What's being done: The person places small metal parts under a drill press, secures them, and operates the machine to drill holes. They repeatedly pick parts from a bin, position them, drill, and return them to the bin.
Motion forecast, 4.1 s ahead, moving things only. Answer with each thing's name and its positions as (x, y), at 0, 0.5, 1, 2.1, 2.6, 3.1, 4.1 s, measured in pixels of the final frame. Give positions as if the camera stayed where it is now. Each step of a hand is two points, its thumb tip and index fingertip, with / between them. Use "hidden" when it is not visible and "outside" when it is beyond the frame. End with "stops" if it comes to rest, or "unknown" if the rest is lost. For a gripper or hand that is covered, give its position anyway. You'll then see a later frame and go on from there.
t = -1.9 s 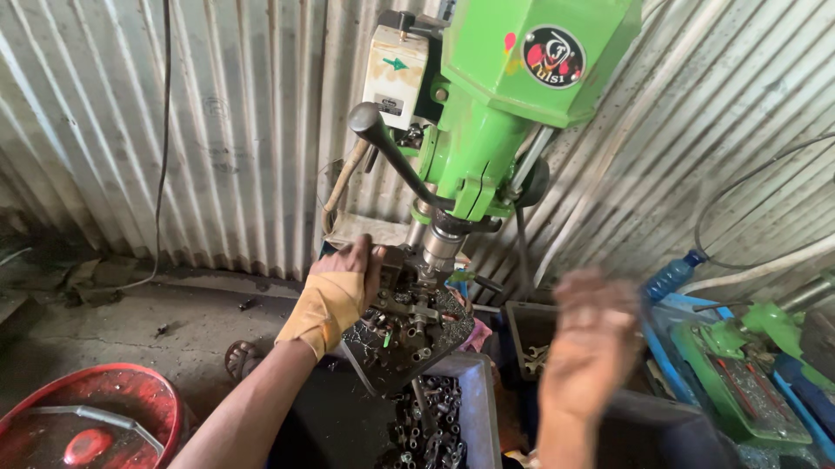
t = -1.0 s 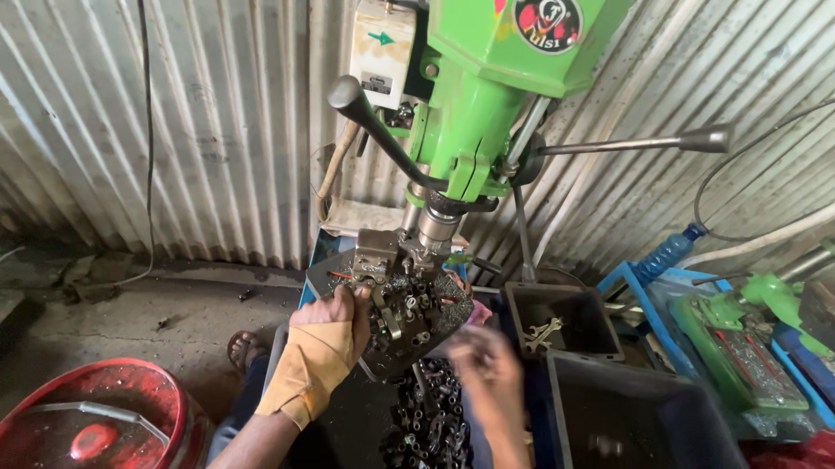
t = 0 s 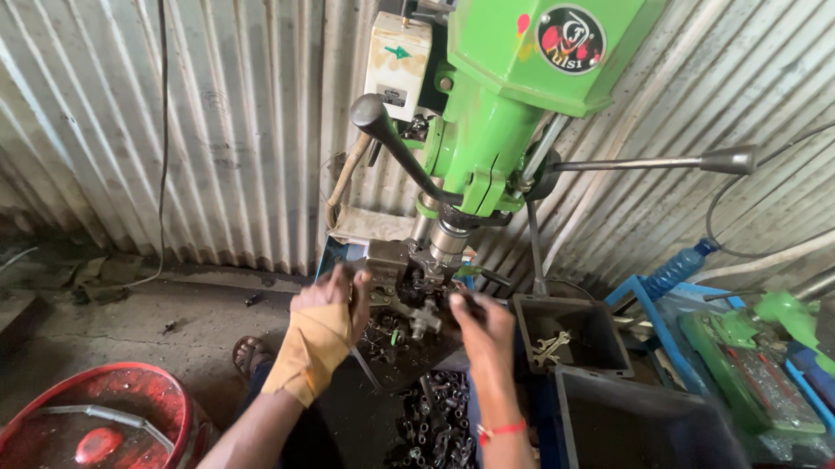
drill press feed handle: (648, 164) (646, 162) (624, 210) (613, 231) (609, 232) (607, 234) (653, 161)
metal toggle clamp: (394, 305) (399, 302) (400, 303) (402, 303) (403, 303) (404, 304) (392, 323)
left hand: (365, 273)/(350, 281) (389, 250)/(379, 239) (388, 251)/(379, 240) (390, 250)/(381, 241) (389, 250)/(382, 240) (389, 250)/(380, 241) (376, 314)/(354, 321)
right hand: (454, 298)/(452, 296) outside/(766, 173) (798, 247)/(715, 284) (765, 280)/(689, 318) (753, 282)/(682, 322) (745, 283)/(676, 320) (447, 297)/(440, 299)

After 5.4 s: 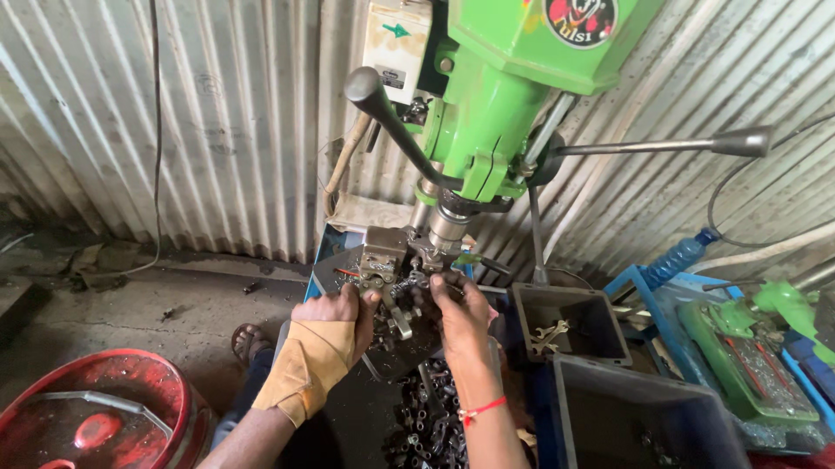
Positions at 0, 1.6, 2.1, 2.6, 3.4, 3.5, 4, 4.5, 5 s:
drill press feed handle: (659, 146) hidden hidden hidden (614, 214) (611, 214) (661, 145) stops
metal toggle clamp: (388, 305) (390, 278) (398, 280) (397, 278) (398, 282) (398, 281) (395, 286) (382, 301) (376, 301)
left hand: (373, 294)/(350, 307) (386, 227)/(366, 222) (388, 224)/(370, 220) (389, 226)/(367, 218) (390, 226)/(372, 222) (390, 227)/(372, 222) (379, 269)/(354, 271) (380, 295)/(351, 297) (379, 296)/(349, 299)

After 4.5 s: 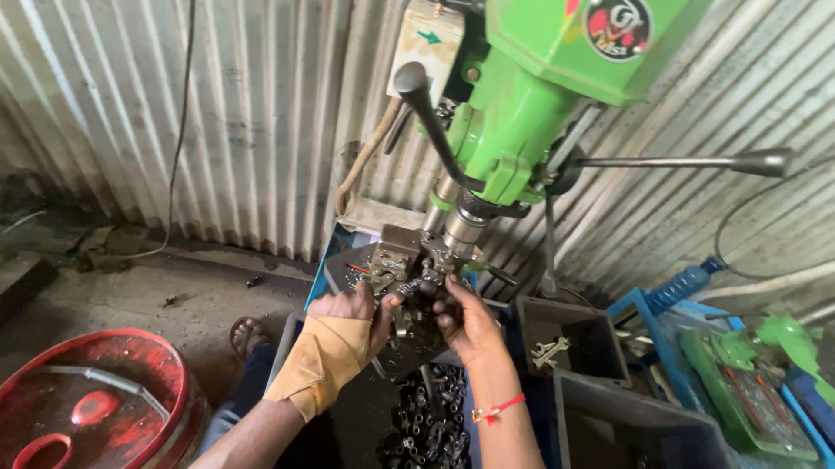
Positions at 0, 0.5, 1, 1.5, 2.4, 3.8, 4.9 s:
drill press feed handle: (678, 163) (678, 163) (678, 163) (678, 163) (659, 190) (630, 223) (627, 232)
metal toggle clamp: (395, 306) (389, 306) (395, 312) (396, 306) (410, 290) stops
small dark metal part: hidden hidden (446, 314) (432, 276) (442, 279) stops
left hand: (394, 300)/(365, 301) (392, 301)/(363, 303) (391, 301)/(364, 301) (394, 300)/(364, 302) (409, 237)/(391, 230) stops
right hand: (454, 280)/(448, 282) (498, 323)/(493, 329) (434, 317)/(452, 312) (435, 286)/(439, 278) outside/(773, 235) (808, 280)/(721, 313) (792, 298)/(707, 328)

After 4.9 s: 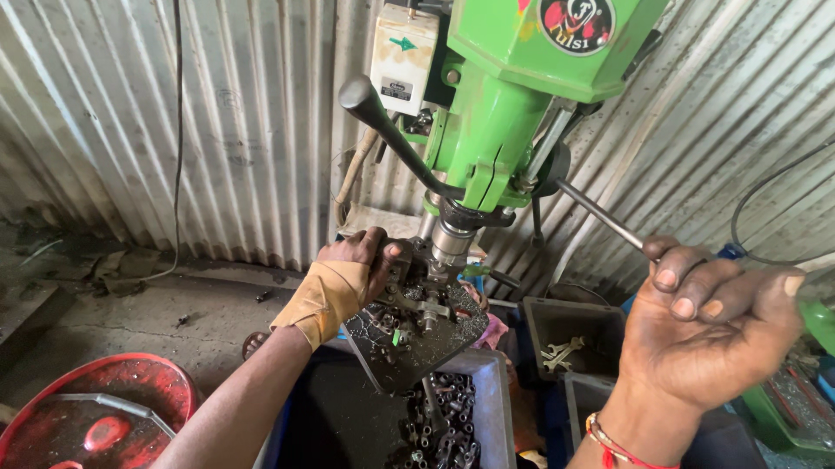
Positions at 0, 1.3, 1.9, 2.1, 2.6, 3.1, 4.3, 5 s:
drill press feed handle: (621, 231) (669, 155) (669, 155) (669, 155) (669, 155) (669, 155) (634, 218) (626, 226)
metal toggle clamp: (404, 302) (387, 322) (388, 324) (388, 324) (389, 323) (400, 299) stops
small dark metal part: hidden hidden hidden (448, 307) (434, 286) stops
left hand: (397, 247)/(382, 241) (384, 317)/(356, 306) (385, 317)/(355, 304) (386, 315)/(356, 302) (386, 314)/(354, 304) (400, 249)/(382, 233) stops
right hand: (798, 296)/(706, 332) (453, 287)/(441, 290) (465, 318)/(477, 308) (446, 313)/(459, 295) (429, 294)/(452, 283) (785, 211)/(734, 210) (815, 256)/(742, 314) (806, 273)/(723, 333)

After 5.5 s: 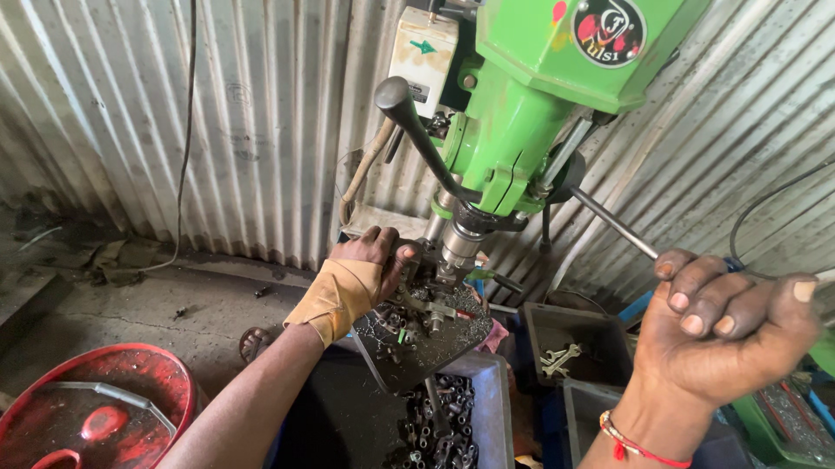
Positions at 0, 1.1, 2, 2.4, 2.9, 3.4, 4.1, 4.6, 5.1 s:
drill press feed handle: (634, 240) (613, 262) (686, 169) (686, 169) (686, 169) (686, 169) (683, 167) (653, 219) (642, 229)
metal toggle clamp: (412, 302) (409, 303) (398, 322) (397, 324) (399, 326) (399, 323) (408, 302) stops
small dark metal part: (444, 290) (444, 290) (634, 396) hidden hidden hidden hidden hidden hidden
small dark metal part: hidden hidden hidden hidden (432, 307) (431, 288) (442, 291) stops
left hand: (411, 248)/(392, 239) (410, 249)/(389, 238) (401, 315)/(360, 297) (400, 314)/(360, 293) (400, 315)/(363, 285) (399, 313)/(364, 292) (399, 251)/(390, 236) stops
right hand: (807, 297)/(725, 343) (749, 336)/(672, 354) (594, 381)/(553, 362) (395, 366)/(407, 348) (440, 321)/(449, 308) (434, 299)/(446, 290) outside/(801, 165) (834, 254)/(765, 289) (833, 280)/(741, 323)

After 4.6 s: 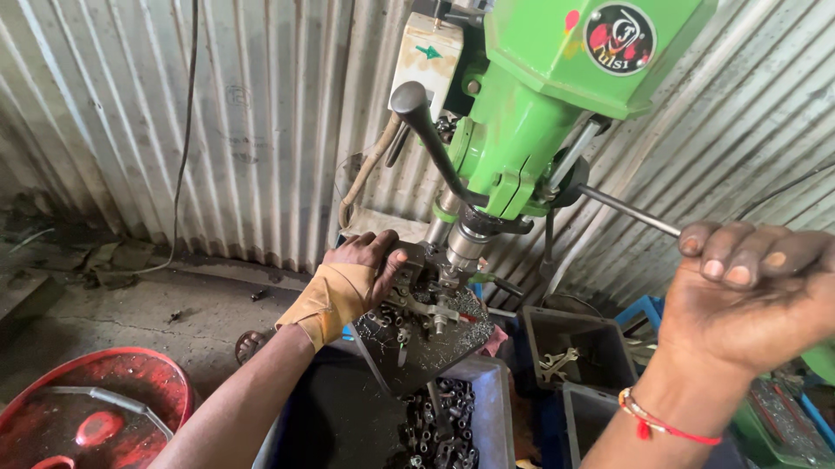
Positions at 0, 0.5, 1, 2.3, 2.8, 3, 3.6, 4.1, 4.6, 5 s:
drill press feed handle: (655, 223) (645, 232) (641, 238) (629, 247) (681, 175) stops
metal toggle clamp: (414, 305) (421, 303) (423, 303) (422, 305) (418, 307) (403, 329) (395, 313) (394, 309) (394, 309) (406, 324)
small dark metal part: (445, 293) (445, 293) (445, 293) (445, 293) (445, 293) (443, 305) (624, 372) hidden hidden hidden
handful of small dark metal parts: hidden hidden hidden hidden hidden hidden hidden (474, 363) (438, 332) (440, 307)
left hand: (406, 253)/(393, 236) (406, 252)/(396, 238) (406, 252)/(397, 239) (403, 253)/(394, 236) (390, 275)/(370, 249) (394, 319)/(370, 299) (361, 296)/(368, 278) (358, 312)/(364, 271) (424, 342)/(425, 298) (402, 321)/(407, 293)
right hand: (831, 256)/(765, 290) (830, 282)/(743, 323) (826, 292)/(732, 332) (794, 315)/(711, 349) (634, 329)/(614, 308) (478, 297)/(465, 295) (617, 383)/(582, 355) (497, 342)/(474, 342) (455, 332)/(441, 324) (449, 300)/(445, 291)

